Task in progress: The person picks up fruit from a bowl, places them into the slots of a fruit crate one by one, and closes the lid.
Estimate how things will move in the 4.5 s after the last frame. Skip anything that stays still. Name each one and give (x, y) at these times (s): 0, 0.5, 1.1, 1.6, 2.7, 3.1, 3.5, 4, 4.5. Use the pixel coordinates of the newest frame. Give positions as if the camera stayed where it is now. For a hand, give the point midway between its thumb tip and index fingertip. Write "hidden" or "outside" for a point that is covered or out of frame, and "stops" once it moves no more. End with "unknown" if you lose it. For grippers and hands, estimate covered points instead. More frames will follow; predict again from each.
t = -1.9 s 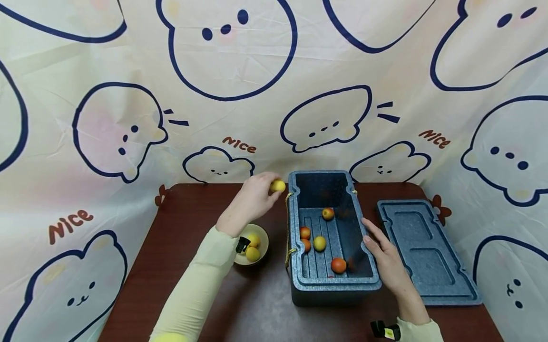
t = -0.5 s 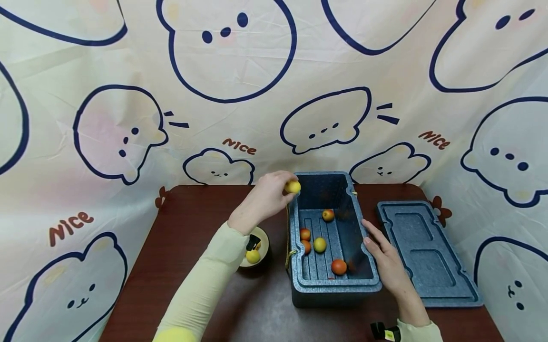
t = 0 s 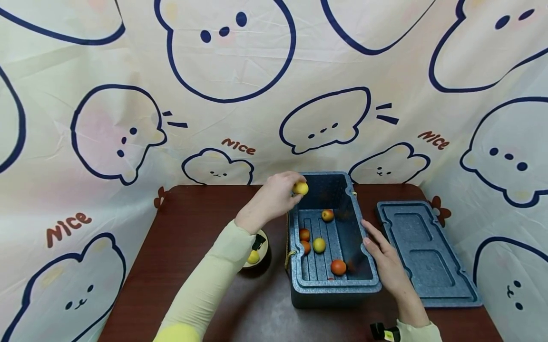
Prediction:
yellow lemon: (301, 189) (305, 191) (313, 193) (319, 196) (332, 202) (334, 204) (334, 206) (331, 223) (324, 220)
left hand: (299, 189) (303, 192) (311, 195) (317, 197) (330, 204) (331, 207) stops

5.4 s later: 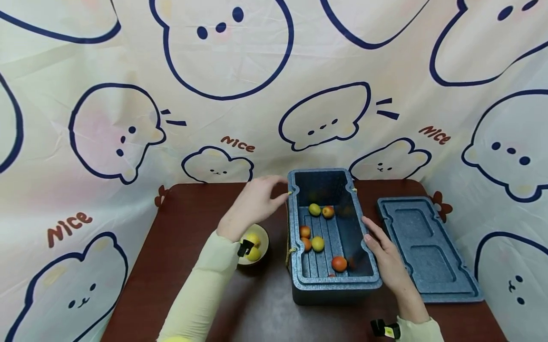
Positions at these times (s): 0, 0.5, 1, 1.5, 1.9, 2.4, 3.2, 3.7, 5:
yellow lemon: (253, 238) (253, 238) (253, 238) (253, 238) (253, 238) (255, 240) (254, 238) (253, 230) (256, 209)
left hand: (283, 189) (255, 208) (249, 230) (251, 238) (252, 241) (254, 240) (253, 236) (252, 229) (256, 209)

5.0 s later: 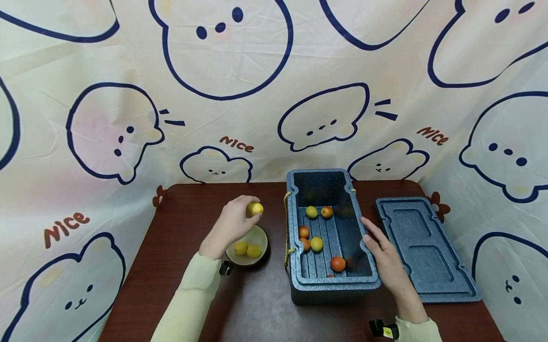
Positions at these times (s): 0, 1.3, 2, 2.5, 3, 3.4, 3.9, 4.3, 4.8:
yellow lemon: (255, 209) (266, 193) (270, 188) (275, 184) (278, 181) (286, 180) (294, 180) (302, 181) (314, 185)
left hand: (255, 209) (266, 194) (271, 189) (276, 185) (280, 183) (286, 181) (295, 180) (304, 183) (315, 186)

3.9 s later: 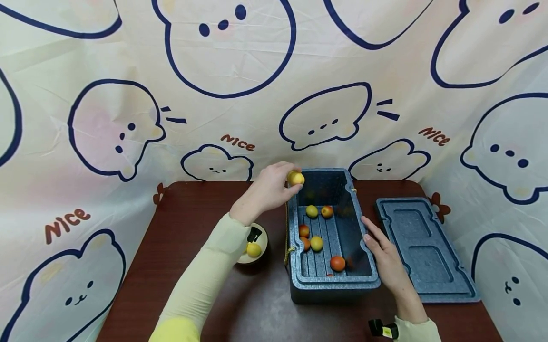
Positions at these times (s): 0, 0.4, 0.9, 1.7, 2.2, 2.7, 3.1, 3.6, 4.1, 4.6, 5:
yellow lemon: (295, 179) (304, 180) (316, 183) (327, 190) (332, 195) (333, 198) (317, 230) stops
left hand: (296, 179) (305, 182) (316, 185) (327, 193) (331, 199) (332, 202) (330, 204) (326, 204) (306, 192) (261, 197) (245, 216)

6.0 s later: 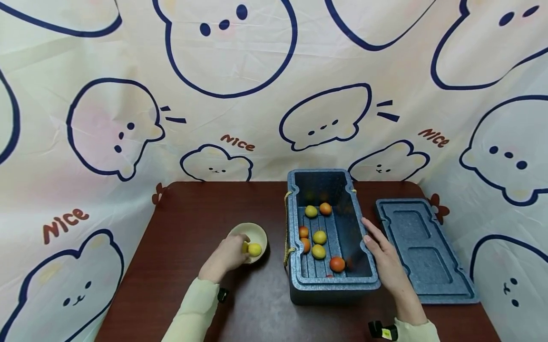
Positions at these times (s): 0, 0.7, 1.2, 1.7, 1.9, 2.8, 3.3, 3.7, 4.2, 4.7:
yellow lemon: (243, 247) (244, 244) (245, 242) (246, 232) (247, 224) (249, 198) (257, 190) (264, 186) (271, 182) (276, 182)
left hand: (244, 249) (244, 253) (241, 246) (244, 232) (246, 224) (249, 198) (258, 191) (265, 186) (271, 183) (278, 182)

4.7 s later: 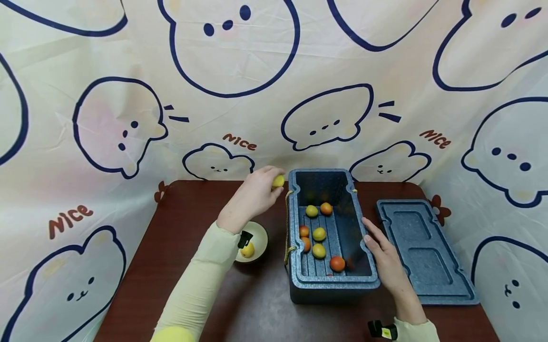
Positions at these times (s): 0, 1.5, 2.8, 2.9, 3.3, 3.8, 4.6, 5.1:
yellow lemon: (277, 181) (297, 181) (314, 189) (315, 190) (320, 193) (324, 199) (330, 203) (308, 233)
left hand: (279, 181) (299, 181) (314, 191) (316, 192) (320, 194) (324, 201) (330, 205) (330, 207)

